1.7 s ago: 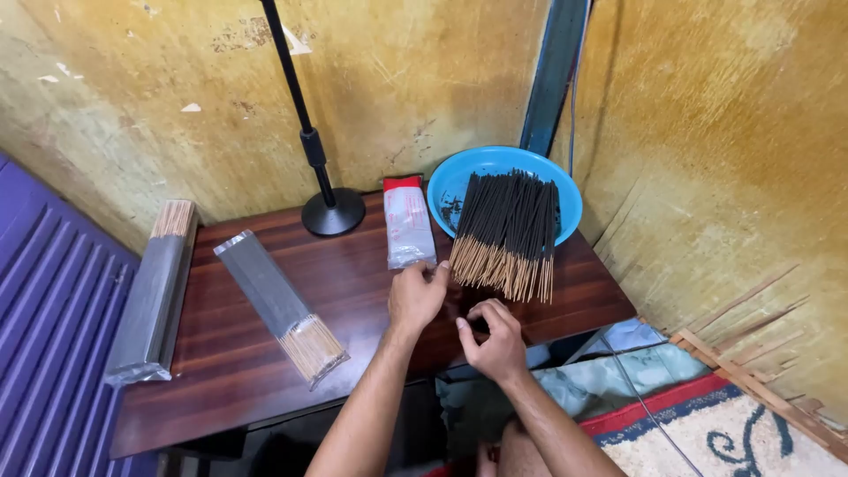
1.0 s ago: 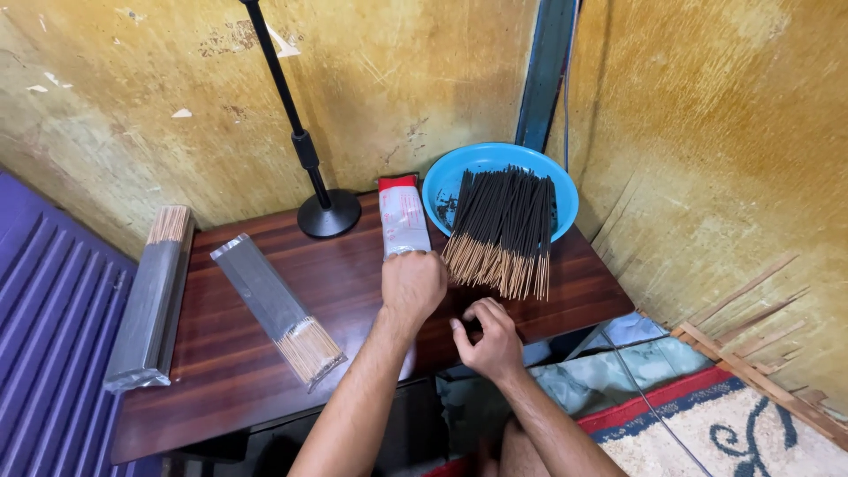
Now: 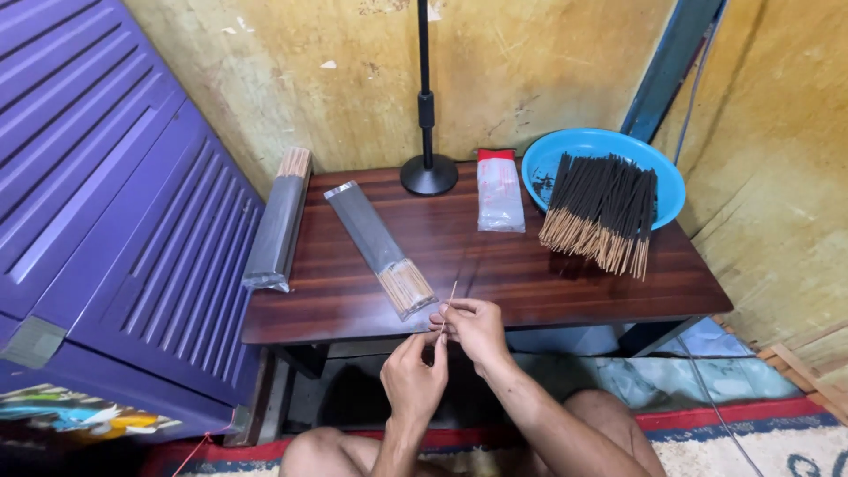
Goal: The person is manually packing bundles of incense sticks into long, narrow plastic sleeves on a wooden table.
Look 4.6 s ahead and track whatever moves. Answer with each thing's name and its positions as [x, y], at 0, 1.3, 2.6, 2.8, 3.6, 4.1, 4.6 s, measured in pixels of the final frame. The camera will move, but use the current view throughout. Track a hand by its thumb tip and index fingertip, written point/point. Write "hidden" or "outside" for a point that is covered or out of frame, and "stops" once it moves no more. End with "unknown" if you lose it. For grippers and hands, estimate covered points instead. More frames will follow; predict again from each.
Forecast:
single black incense stick: [458, 274] [383, 326] [440, 353] [440, 358] [455, 381] [443, 374] [426, 355]
left hand: [439, 341]/[437, 337] [364, 311]/[365, 307] [395, 318]/[387, 309] [395, 318]/[387, 308] [408, 323]/[406, 346] [405, 318]/[405, 340] [377, 297]/[366, 270]
right hand: [446, 310]/[442, 307] [428, 355]/[424, 346] [449, 363]/[449, 360] [441, 360]/[440, 357] [441, 371]/[434, 370] [431, 358]/[427, 348] [416, 343]/[416, 333]

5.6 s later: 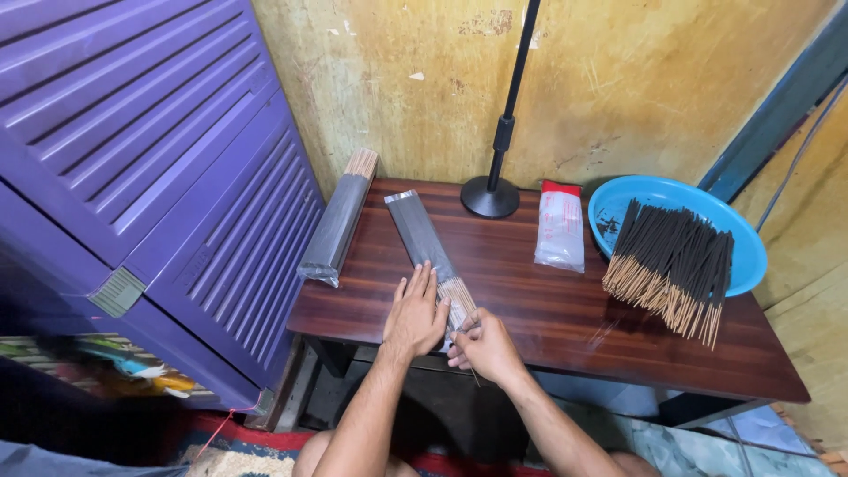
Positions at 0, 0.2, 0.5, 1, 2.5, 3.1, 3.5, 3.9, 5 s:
right hand: [456, 335]/[463, 330] [459, 342]/[468, 336] [464, 348]/[467, 341] [465, 342]/[465, 334] [461, 333]/[478, 285] stops

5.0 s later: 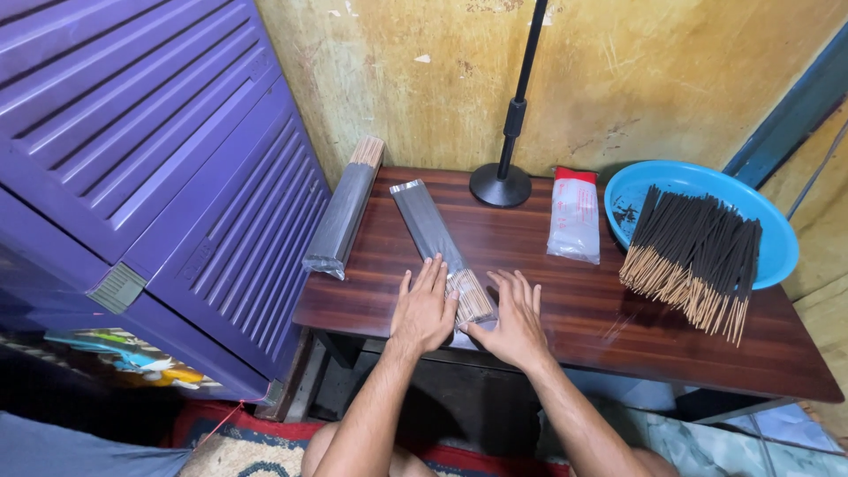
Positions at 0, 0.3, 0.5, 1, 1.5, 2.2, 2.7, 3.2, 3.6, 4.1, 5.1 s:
left hand: [455, 293]/[443, 267] [454, 295]/[442, 268] [455, 295]/[443, 269] [457, 297]/[447, 269] [457, 299]/[450, 269] [457, 297]/[451, 269] [456, 293]/[449, 265] [458, 293]/[447, 263] [460, 295]/[448, 262] [460, 297]/[453, 268] [627, 264]/[610, 266]
right hand: [465, 328]/[487, 275] [466, 329]/[487, 274] [465, 329]/[488, 273] [470, 329]/[489, 275] [479, 326]/[491, 278] [493, 325]/[496, 284] [488, 319]/[491, 282] [491, 318]/[491, 285] [490, 321]/[494, 284] [484, 319]/[495, 281] [646, 320]/[642, 343]

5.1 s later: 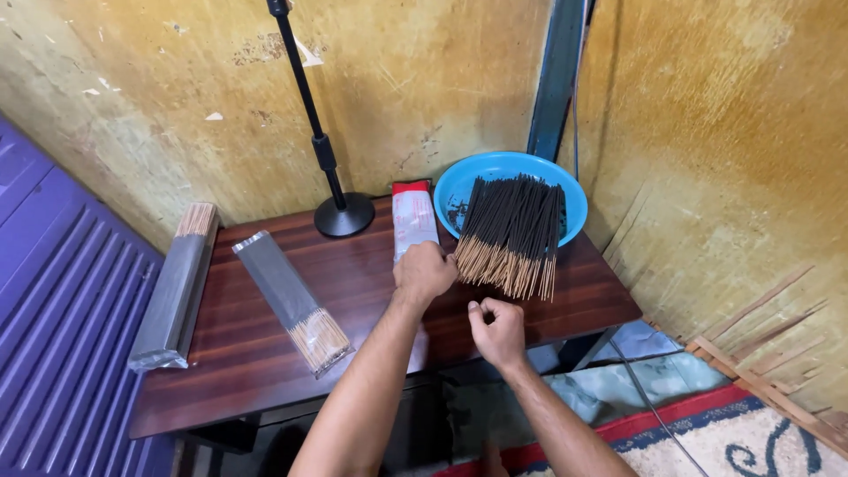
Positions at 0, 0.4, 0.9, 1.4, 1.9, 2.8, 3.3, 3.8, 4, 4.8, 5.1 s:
open plastic sleeve of incense sticks: [290, 301] [290, 301] [290, 301] [290, 301] [290, 301] [285, 303] [278, 296] stops
single black incense stick: hidden [450, 238] [332, 291] [247, 351] [302, 384] [383, 425] [371, 413] [367, 433] [370, 433] [336, 408] [328, 397]
left hand: [449, 260]/[440, 266] [429, 269]/[419, 280] [356, 372]/[353, 381] [264, 353]/[274, 339] [259, 356]/[270, 348] [312, 380]/[268, 337] [301, 368]/[294, 368] [300, 366]/[285, 370] [315, 372]/[312, 391] [270, 349]/[267, 346] [276, 335]/[272, 308]
right hand: [474, 307]/[478, 329] [461, 303]/[460, 325] [352, 346]/[349, 342] [332, 394]/[330, 403] [322, 404]/[320, 400] [342, 386]/[342, 378] [359, 416]/[361, 418] [326, 398]/[333, 393] [325, 390]/[330, 385] [317, 393]/[322, 380] [307, 381]/[317, 370]

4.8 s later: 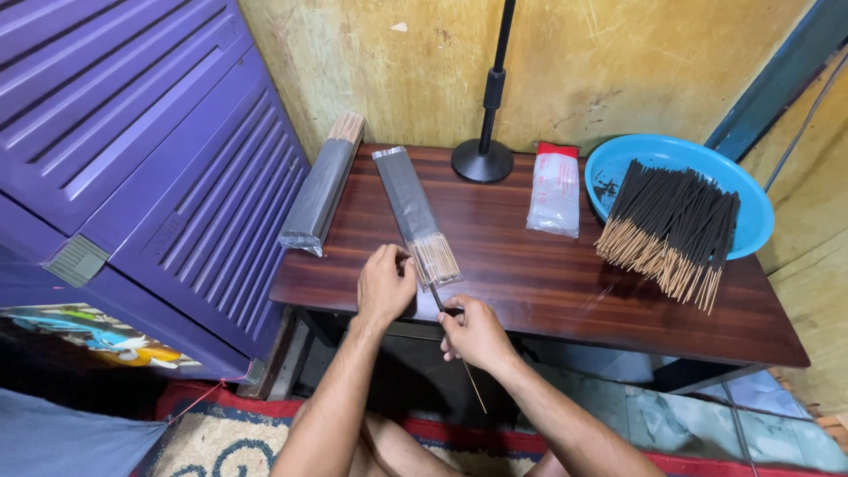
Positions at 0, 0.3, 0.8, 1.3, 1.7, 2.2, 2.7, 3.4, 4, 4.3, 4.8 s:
single black incense stick: [454, 338] [447, 325] [439, 309] [422, 290] hidden hidden hidden hidden hidden hidden hidden
left hand: [410, 265]/[407, 261] [417, 255]/[415, 230] stops
right hand: [443, 318]/[445, 309] [435, 305]/[441, 299] [442, 310]/[445, 298] [425, 298]/[433, 287] [424, 277]/[432, 273] [424, 276]/[432, 271] [428, 289]/[424, 278] [427, 285]/[440, 246] [429, 287]/[443, 247] stops

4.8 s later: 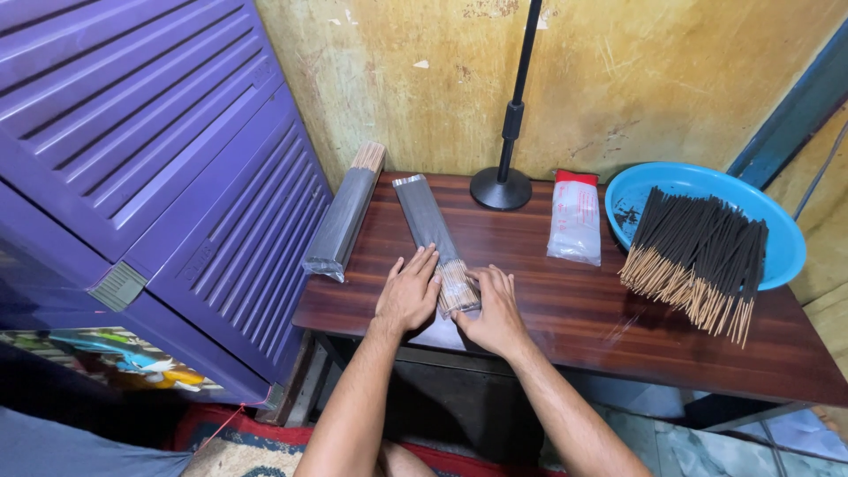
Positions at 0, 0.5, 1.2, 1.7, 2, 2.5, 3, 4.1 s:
right hand: [456, 317]/[467, 275] [464, 313]/[470, 276] [479, 311]/[475, 277] [483, 310]/[476, 279] [481, 310]/[476, 279] [470, 314]/[473, 279] [462, 314]/[468, 280] [449, 311]/[448, 291]

